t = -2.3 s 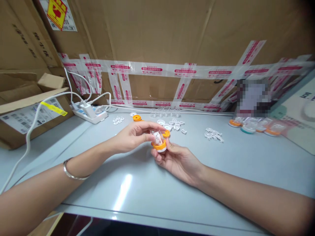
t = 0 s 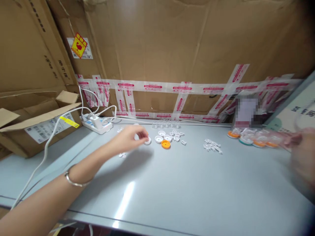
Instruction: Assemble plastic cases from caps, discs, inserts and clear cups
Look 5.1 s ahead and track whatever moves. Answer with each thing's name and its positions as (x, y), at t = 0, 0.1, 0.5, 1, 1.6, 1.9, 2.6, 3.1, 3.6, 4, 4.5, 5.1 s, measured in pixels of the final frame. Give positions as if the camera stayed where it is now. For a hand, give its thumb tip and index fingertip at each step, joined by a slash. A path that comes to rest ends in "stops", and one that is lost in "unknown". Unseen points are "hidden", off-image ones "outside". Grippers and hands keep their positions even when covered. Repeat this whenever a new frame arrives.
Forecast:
small white disc: (137, 137) (154, 152) (162, 162) (162, 162) (162, 162) (162, 162) (162, 162) (162, 162) (162, 162) (162, 162) (162, 162) hidden
white round cap: (148, 140) (148, 140) (148, 140) (148, 140) (146, 140) (165, 139) (164, 161) (163, 160) (172, 146) (167, 151) stops
orange round cap: hidden (144, 133) (144, 133) (144, 133) (144, 133) (144, 133) (144, 133) (144, 133) (144, 133) (144, 133) (143, 130) (159, 163)
left hand: (145, 138)/(145, 139) (160, 153)/(159, 155) (140, 141)/(141, 141) (107, 141)/(111, 142) (110, 146)/(110, 146) (112, 141)/(112, 141) (134, 144)/(135, 146) (144, 152)/(145, 153) (144, 154)/(145, 157) (142, 156)/(144, 158) stops

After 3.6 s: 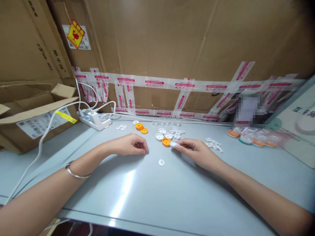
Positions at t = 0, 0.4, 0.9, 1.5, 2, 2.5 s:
white round cap: (174, 144) (168, 149) stops
orange round cap: (144, 131) (144, 131) (144, 127) (161, 162) (162, 165) (162, 165)
left hand: (145, 152)/(146, 155) (143, 154)/(145, 156) (142, 155)/(144, 156) (144, 155)/(145, 156) (160, 156)/(160, 155) (161, 161)/(167, 163)
right hand: (175, 145)/(174, 151) (168, 152)/(168, 149) (141, 131)/(142, 126) (158, 168)/(158, 164) (167, 158)/(165, 159) (163, 170)/(160, 163)

